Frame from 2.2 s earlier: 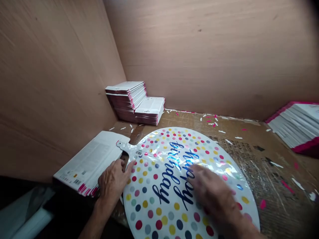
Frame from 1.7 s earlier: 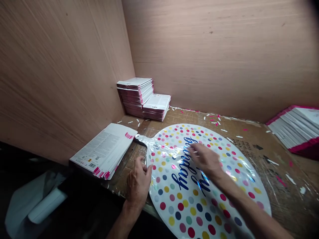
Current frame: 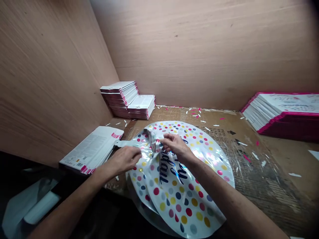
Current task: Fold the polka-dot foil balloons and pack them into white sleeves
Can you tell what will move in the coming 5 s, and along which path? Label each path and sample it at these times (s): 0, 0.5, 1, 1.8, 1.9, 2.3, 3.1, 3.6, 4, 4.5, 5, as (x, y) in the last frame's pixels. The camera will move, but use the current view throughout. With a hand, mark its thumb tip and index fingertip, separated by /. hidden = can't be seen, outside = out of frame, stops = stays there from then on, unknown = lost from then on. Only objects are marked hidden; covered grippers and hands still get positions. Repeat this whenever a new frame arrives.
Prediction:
polka-dot foil birthday balloon: (179, 178) (180, 171) (181, 167) (180, 160) (181, 163) (180, 160) (182, 163) (188, 164) (196, 172) (194, 159) (195, 147)
left hand: (138, 157)/(136, 163) (156, 134)/(155, 129) outside (166, 186)/(157, 185) (170, 203)/(161, 199) (171, 203)/(167, 211) (169, 231)/outside (183, 183)/(183, 166) (178, 181)/(180, 170) (170, 155)/(172, 154) (169, 153)/(169, 158)
right hand: (159, 139)/(163, 141) (188, 149)/(191, 155) (198, 157)/(202, 158) (180, 141)/(177, 134) (167, 143)/(165, 136) (163, 144)/(162, 137) (164, 141)/(163, 133) (193, 219)/(187, 185) (195, 215)/(193, 216) (199, 189)/(207, 154) (221, 159)/(219, 165)

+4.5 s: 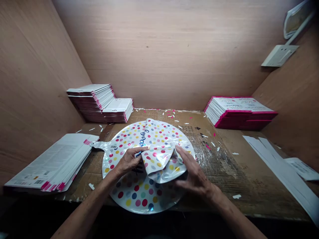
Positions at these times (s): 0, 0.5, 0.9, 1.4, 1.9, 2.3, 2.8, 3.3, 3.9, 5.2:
polka-dot foil birthday balloon: (163, 151) (166, 144) (163, 137) (163, 137) (164, 137) (163, 136) (201, 106) (150, 153) (151, 167) (149, 152)
left hand: (148, 154)/(150, 153) (147, 152)/(148, 158) (144, 141)/(144, 145) (144, 139)/(143, 139) (149, 137)/(146, 132) (155, 136)/(150, 130) (157, 140)/(152, 133) (149, 161)/(148, 161) (146, 157)/(143, 157) (144, 159)/(143, 148)
right hand: (172, 178)/(176, 148) (190, 151)/(189, 156) (186, 138)/(184, 138) (185, 134)/(187, 140) (185, 137)/(186, 139) (173, 147)/(167, 142) (220, 104)/(221, 114) (152, 190)/(149, 170) (177, 172)/(172, 160) (157, 153)/(158, 147)

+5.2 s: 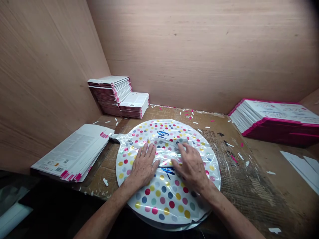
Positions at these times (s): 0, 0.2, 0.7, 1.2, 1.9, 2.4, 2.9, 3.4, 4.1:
polka-dot foil birthday balloon: (164, 153) (171, 151) (174, 158) (170, 156) (173, 179) (181, 179) (190, 226) (187, 202) (198, 207)
white sleeve with pink trim: (75, 149) (75, 149) (75, 149) (75, 149) (75, 149) (80, 147) (164, 160) (164, 154) hidden
left hand: (159, 159)/(157, 147) (155, 156)/(155, 147) (159, 164)/(166, 159) (157, 155)/(155, 152) (85, 154)/(83, 154) (80, 149)/(85, 153) (156, 163)/(158, 160) (161, 166)/(163, 169) unknown
right hand: (175, 156)/(175, 149) (162, 163)/(159, 159) (188, 161)/(184, 165) (170, 149)/(173, 142) (170, 164)/(175, 169) (183, 166)/(183, 171) (183, 203)/(177, 202) (184, 185)/(180, 185) (191, 188)/(181, 183)

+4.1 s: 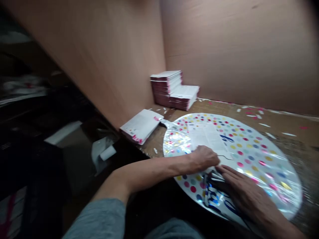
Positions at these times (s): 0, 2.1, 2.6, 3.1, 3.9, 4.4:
white sleeve with pink trim: hidden (207, 140) (212, 156) (219, 175) (227, 176) (226, 174)
right hand: (222, 180)/(211, 173) (195, 161)/(192, 155) (212, 200)/(205, 186) (224, 196)/(220, 192) (231, 228)/(226, 210) (234, 205)/(231, 210)

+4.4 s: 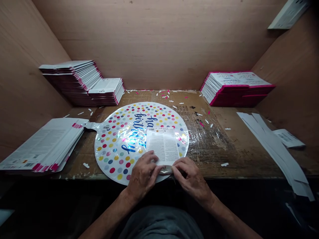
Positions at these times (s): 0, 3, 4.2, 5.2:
white sleeve with pink trim: (162, 147) (105, 85) stops
polka-dot foil birthday balloon: (142, 138) (147, 138) (157, 140) (159, 138)
left hand: (160, 166)/(159, 170) (94, 139)/(97, 139) (164, 146)/(158, 134) (144, 135)/(149, 131)
right hand: (173, 167)/(173, 171) (96, 128)/(107, 134) (166, 127)/(165, 122) (172, 149)/(161, 146)

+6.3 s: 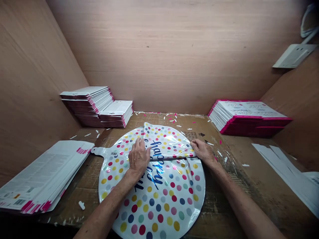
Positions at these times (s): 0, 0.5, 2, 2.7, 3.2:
polka-dot foil birthday balloon: (168, 144) (165, 141) (153, 167) (157, 156) (159, 161)
left hand: (149, 146)/(145, 139) (157, 149)/(149, 137) (136, 182)/(140, 173) (141, 162)/(143, 158) (141, 171)/(151, 166)
right hand: (193, 143)/(191, 144) (181, 145)/(175, 144) (166, 166)/(169, 175) (147, 172)/(145, 171) (172, 163)/(169, 166)

